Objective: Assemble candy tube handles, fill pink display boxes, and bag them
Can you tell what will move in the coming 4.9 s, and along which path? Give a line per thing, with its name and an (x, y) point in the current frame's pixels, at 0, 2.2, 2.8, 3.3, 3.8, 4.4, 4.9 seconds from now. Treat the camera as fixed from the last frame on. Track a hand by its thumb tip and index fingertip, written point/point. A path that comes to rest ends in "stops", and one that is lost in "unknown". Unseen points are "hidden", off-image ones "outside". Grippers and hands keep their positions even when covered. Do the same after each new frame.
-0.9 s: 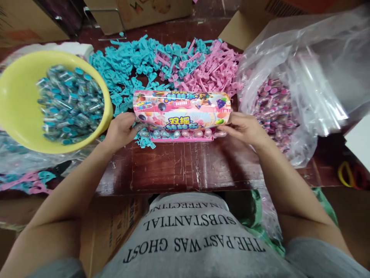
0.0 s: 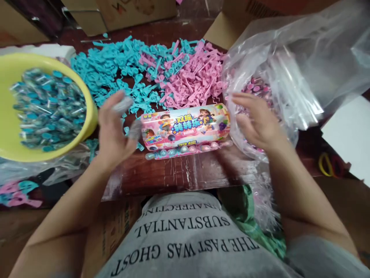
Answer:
filled pink candy display box: (185, 131) (185, 131) (185, 131) (185, 131) (185, 131) (188, 178) (192, 173)
clear plastic wrapping bag: hidden hidden (257, 275) (198, 248) (186, 212) (184, 246) (188, 227)

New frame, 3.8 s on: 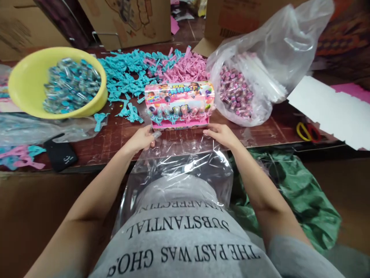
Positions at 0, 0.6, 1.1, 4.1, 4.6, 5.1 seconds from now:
filled pink candy display box: (180, 105) (181, 138) (184, 137) (166, 138) (168, 133) (169, 134)
clear plastic wrapping bag: (179, 174) (176, 198) (181, 187) (167, 162) (169, 145) (170, 141)
left hand: (159, 135)/(159, 132) (148, 175)/(147, 175) (142, 174)/(148, 171) unknown
right hand: (203, 133)/(201, 128) (219, 165)/(213, 160) (219, 161)/(221, 162) (211, 121)/(207, 129) (212, 118)/(205, 125) (210, 113)/(206, 124)

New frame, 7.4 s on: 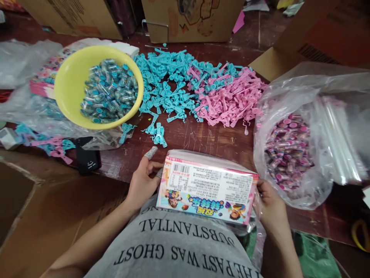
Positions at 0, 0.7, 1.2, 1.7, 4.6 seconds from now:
filled pink candy display box: (206, 190) (226, 184) (224, 168) (219, 154) (214, 142)
clear plastic wrapping bag: (206, 193) (225, 192) (227, 173) (217, 157) (213, 143)
left hand: (163, 174)/(157, 167) (148, 151)/(138, 133) (147, 134)/(144, 117) (156, 152)/(161, 150) unknown
right hand: (244, 186)/(245, 183) (321, 192)/(318, 197) (352, 164)/(346, 170) (298, 140)/(295, 144) (297, 135)/(284, 145)

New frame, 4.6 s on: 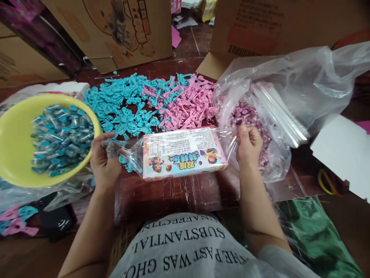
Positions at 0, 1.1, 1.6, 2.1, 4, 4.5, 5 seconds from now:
filled pink candy display box: (183, 153) (189, 162) (68, 150) hidden outside outside hidden
clear plastic wrapping bag: (183, 154) (189, 162) (69, 152) hidden outside outside hidden
right hand: (241, 127)/(238, 136) (246, 158)/(233, 146) unknown

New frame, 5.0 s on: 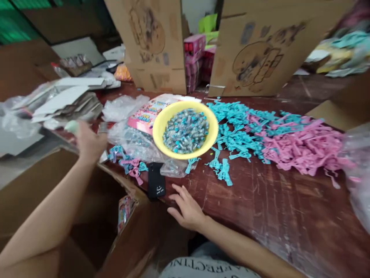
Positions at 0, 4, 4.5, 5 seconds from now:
foldable pink and white display box blank: (151, 113) (296, 218) (298, 208) (279, 193)
left hand: (101, 130)/(91, 122) (273, 158)/(264, 169) (283, 197)/(269, 167) (282, 177)/(272, 161)
right hand: (169, 214)/(170, 200) outside/(357, 241) (357, 238)/(338, 225) outside

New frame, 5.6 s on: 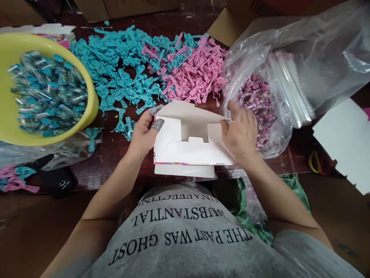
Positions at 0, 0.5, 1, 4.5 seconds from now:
foldable pink and white display box blank: (194, 141) (195, 139) (187, 142) (192, 125)
left hand: (167, 121)/(165, 109) (159, 121)/(159, 110) (139, 163)/(148, 157) (160, 150)/(157, 139)
right hand: (223, 121)/(226, 102) (220, 129)/(236, 100) (193, 134)/(202, 131) (215, 132)/(210, 134)

